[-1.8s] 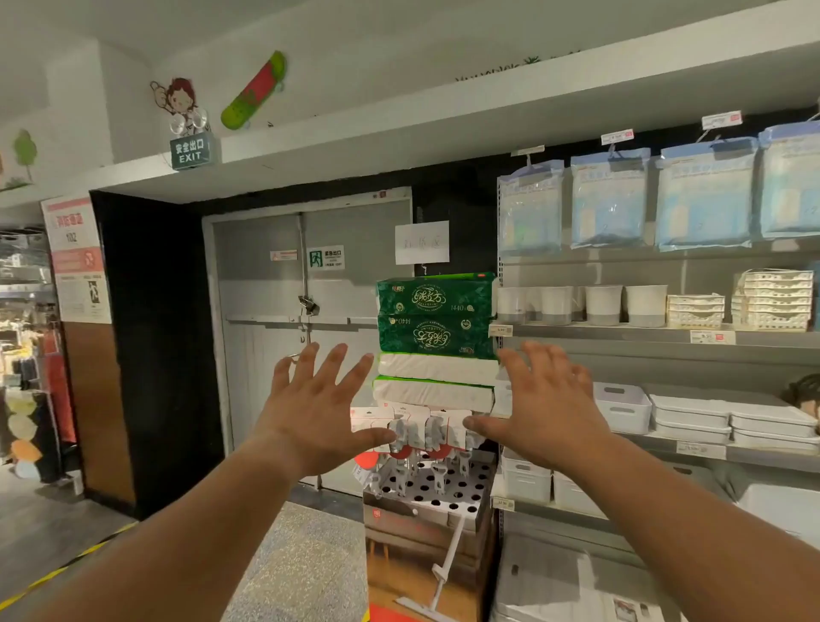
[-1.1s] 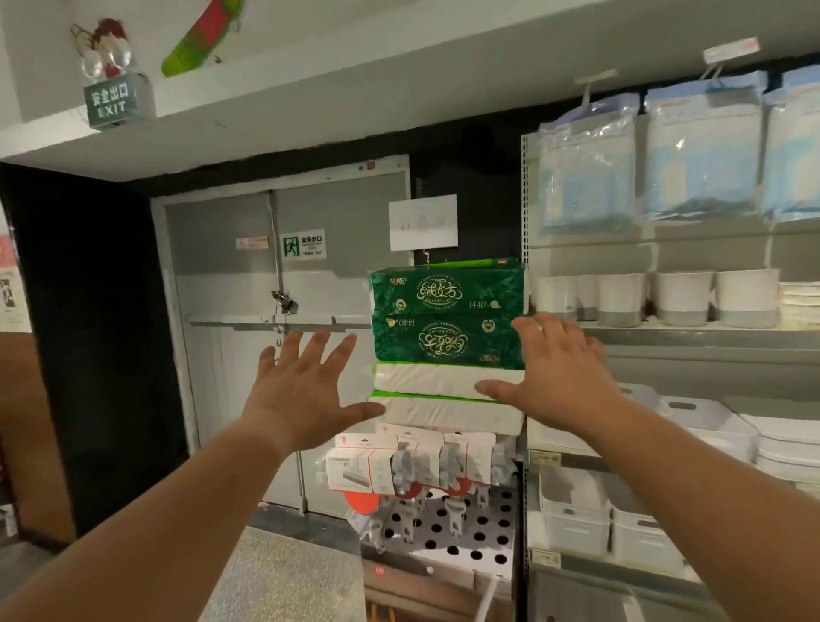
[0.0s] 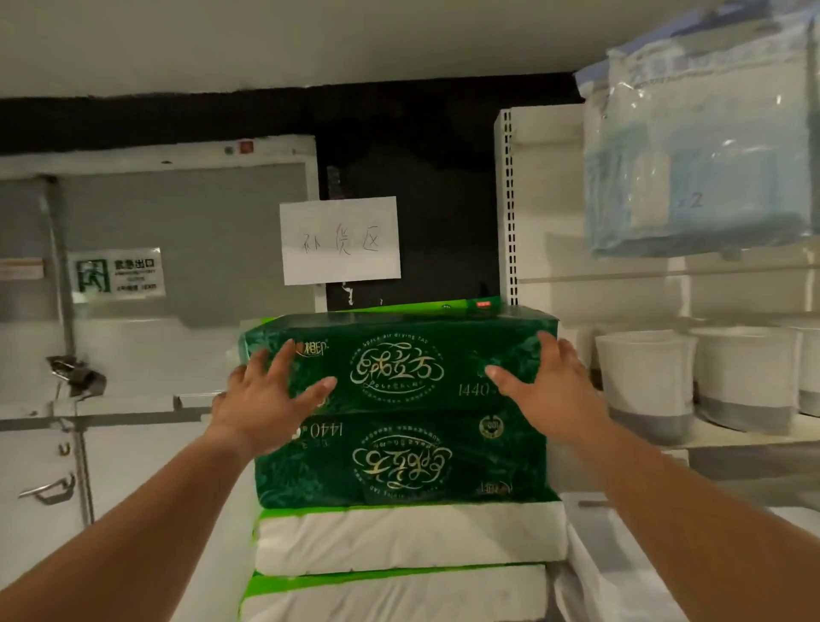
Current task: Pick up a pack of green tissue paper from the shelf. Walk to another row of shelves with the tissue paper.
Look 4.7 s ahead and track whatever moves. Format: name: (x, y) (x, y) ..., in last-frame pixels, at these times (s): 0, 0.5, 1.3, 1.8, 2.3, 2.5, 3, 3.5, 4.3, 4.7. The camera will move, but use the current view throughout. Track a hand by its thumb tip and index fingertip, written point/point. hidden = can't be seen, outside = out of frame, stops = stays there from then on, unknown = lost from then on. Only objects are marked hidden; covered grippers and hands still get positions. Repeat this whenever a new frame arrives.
dark green tissue pack: (400, 364) (402, 362) (399, 334) (249, 356) outside outside outside hidden hidden hidden
left hand: (330, 377)/(290, 336) (275, 321)/(231, 334) (244, 284)/(240, 313) (8, 304)/(19, 343) outside unknown
right hand: (490, 363)/(542, 332) (521, 315)/(547, 339) (521, 271)/(536, 288) (384, 282)/(402, 294) (110, 312)/(144, 327) outside/(21, 343) outside outside unknown

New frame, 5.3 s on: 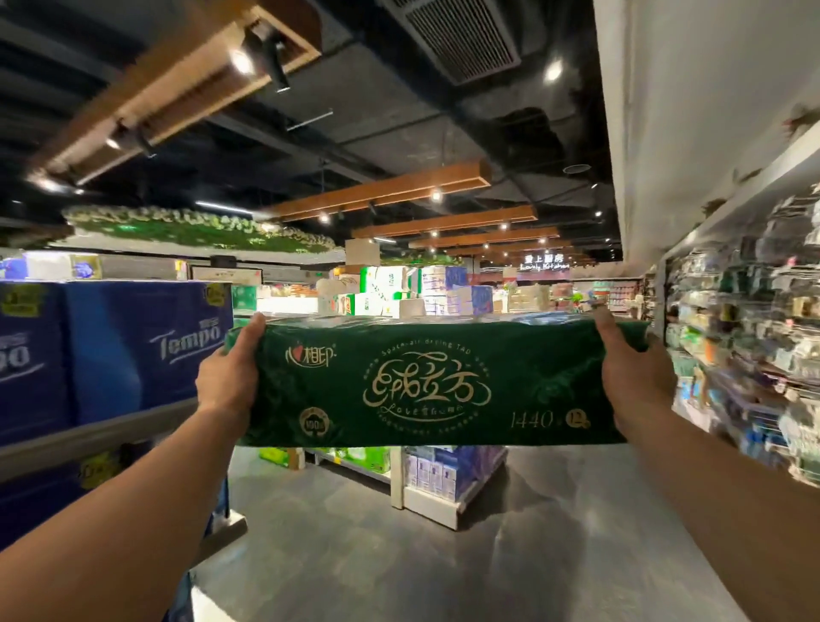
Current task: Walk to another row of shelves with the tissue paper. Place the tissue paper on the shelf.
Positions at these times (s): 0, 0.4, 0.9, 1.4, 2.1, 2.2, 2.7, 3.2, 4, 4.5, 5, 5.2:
dark green tissue pack: (432, 382) (406, 347) (375, 329) (329, 320) (278, 316) (272, 314) (241, 310) (225, 305) (211, 301) (220, 298) stops
left hand: (262, 312)/(262, 349) (310, 309)/(302, 334) (309, 303)/(304, 320) (281, 298)/(266, 312) (237, 301)/(227, 313) (233, 298)/(224, 310) (208, 294)/(203, 301) (197, 293)/(195, 300) (188, 291)/(188, 298) (201, 290)/(204, 296) (216, 292)/(219, 297) (217, 294)/(220, 297)
right hand: (609, 297)/(623, 331) (499, 303)/(512, 322) (434, 301)/(441, 314) (374, 296)/(376, 305) (315, 298)/(322, 305) (308, 297)/(315, 303) (273, 294)/(279, 300) (255, 293)/(260, 298) (235, 291)/(244, 295) stops

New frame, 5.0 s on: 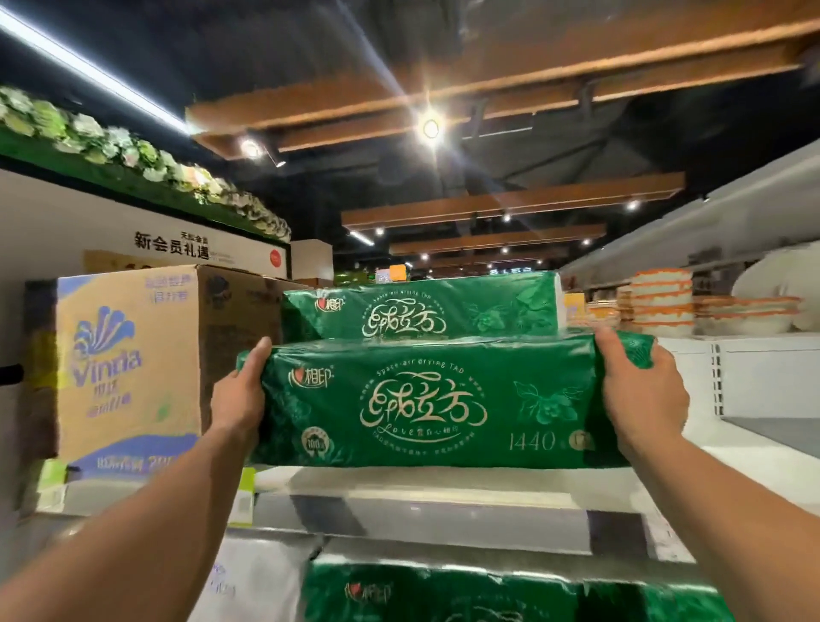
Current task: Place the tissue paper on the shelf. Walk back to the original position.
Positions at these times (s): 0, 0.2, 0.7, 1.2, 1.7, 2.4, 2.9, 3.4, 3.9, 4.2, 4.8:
dark green tissue pack: (429, 403) (400, 408) (384, 428) (383, 429) (352, 434) (477, 489) hidden hidden hidden hidden hidden
left hand: (267, 339)/(273, 375) (256, 350)/(264, 372) (258, 358)/(250, 347) (284, 370)/(275, 384) (304, 360)/(294, 343) outside unknown
right hand: (610, 320)/(637, 344) (582, 328)/(634, 347) (552, 345)/(611, 368) (539, 352)/(602, 379) (416, 363)/(454, 332) unknown

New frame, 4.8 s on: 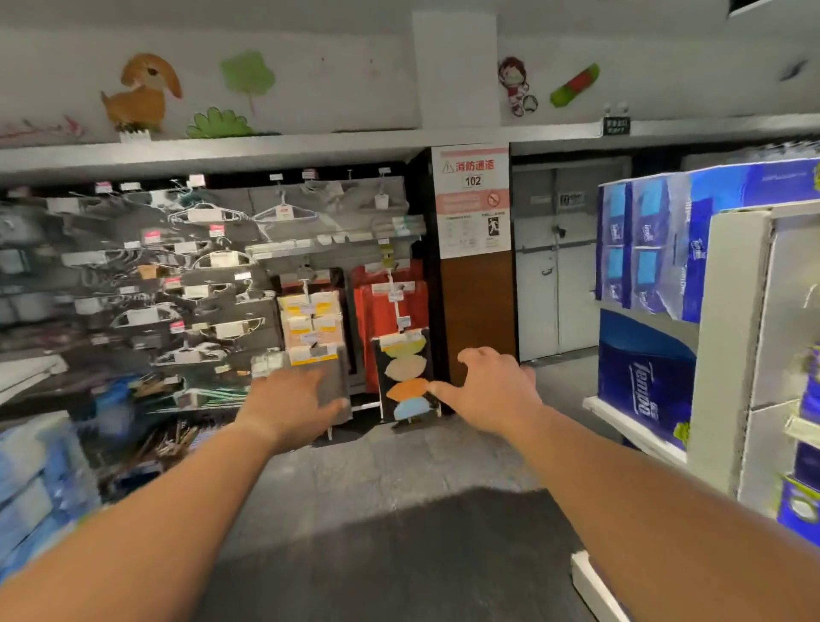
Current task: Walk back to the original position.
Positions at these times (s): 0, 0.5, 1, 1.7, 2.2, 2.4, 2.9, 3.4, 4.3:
left hand: (348, 400)/(325, 382) (375, 306)/(365, 296) (442, 281)/(438, 276) (519, 262)/(517, 257) (574, 252)/(574, 249) (597, 252)/(597, 249) (643, 240)/(642, 238) (684, 234)/(681, 232) (700, 226)/(693, 224)
right hand: (428, 379)/(456, 355) (430, 298)/(447, 289) (476, 276)/(493, 275) (540, 257)/(554, 255) (591, 248)/(605, 247) (613, 248)/(628, 246) (660, 235)/(674, 234) (703, 229)/(716, 228) (722, 221)/(728, 219)

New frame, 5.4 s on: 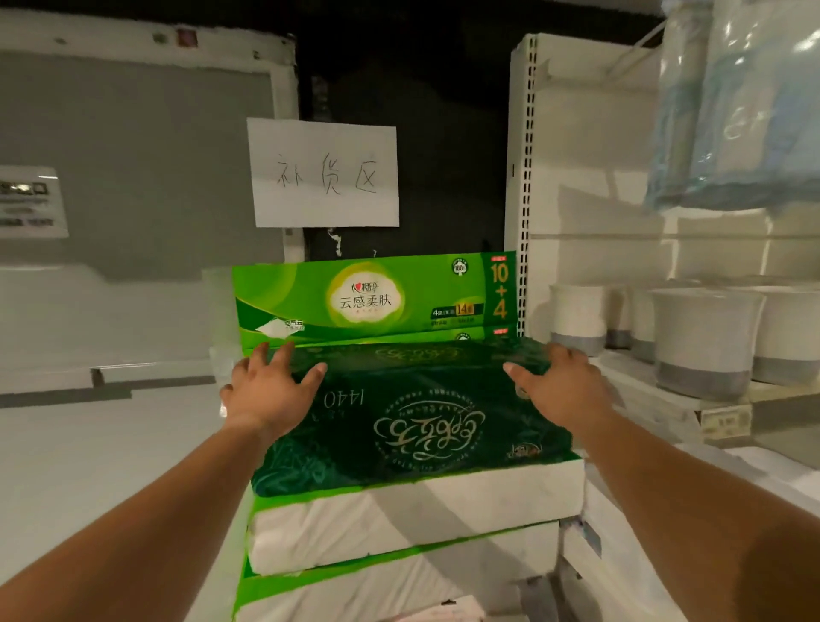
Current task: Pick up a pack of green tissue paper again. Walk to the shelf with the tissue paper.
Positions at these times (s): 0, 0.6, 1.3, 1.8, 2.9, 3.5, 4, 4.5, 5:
dark green tissue pack: (416, 417) (411, 412) (364, 389) (62, 469) hidden hidden hidden hidden hidden
left hand: (320, 362)/(288, 340) (277, 355)/(219, 355) (194, 334)/(186, 338) outside unknown
right hand: (509, 360)/(547, 350) (513, 342)/(550, 335) (486, 307)/(493, 308) (285, 313)/(286, 341) unknown

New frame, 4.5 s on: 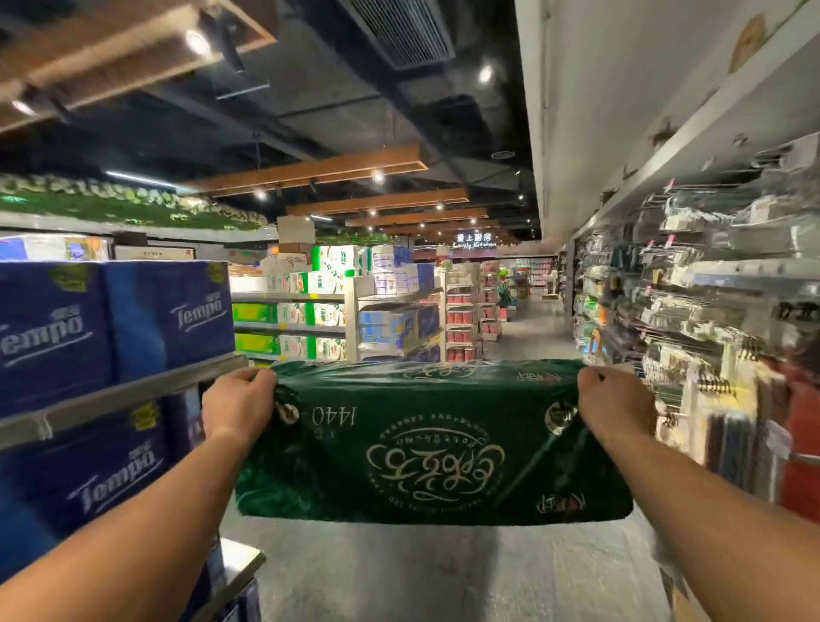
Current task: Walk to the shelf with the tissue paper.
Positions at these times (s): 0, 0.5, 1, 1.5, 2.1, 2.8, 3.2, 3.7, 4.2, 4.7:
dark green tissue pack: (432, 446) (413, 365) (407, 335) (381, 324) (342, 312) (278, 307) (249, 306) (214, 302) (188, 300) (165, 294)
left hand: (269, 373)/(279, 391) (331, 326)/(331, 339) (347, 310)/(343, 316) (333, 306)/(332, 311) (298, 300)/(300, 306) (238, 297)/(240, 302) (211, 295)/(213, 301) (180, 292)/(181, 297) (155, 289)/(156, 293) (137, 285)/(138, 290)
right hand: (599, 371)/(590, 404) (507, 325)/(501, 342) (468, 309)/(464, 319) (430, 302)/(426, 310) (379, 293)/(377, 299) (314, 292)/(312, 297) (282, 291)/(282, 296) (246, 289)/(244, 294) (218, 288)/(218, 292) (195, 283)/(191, 288)

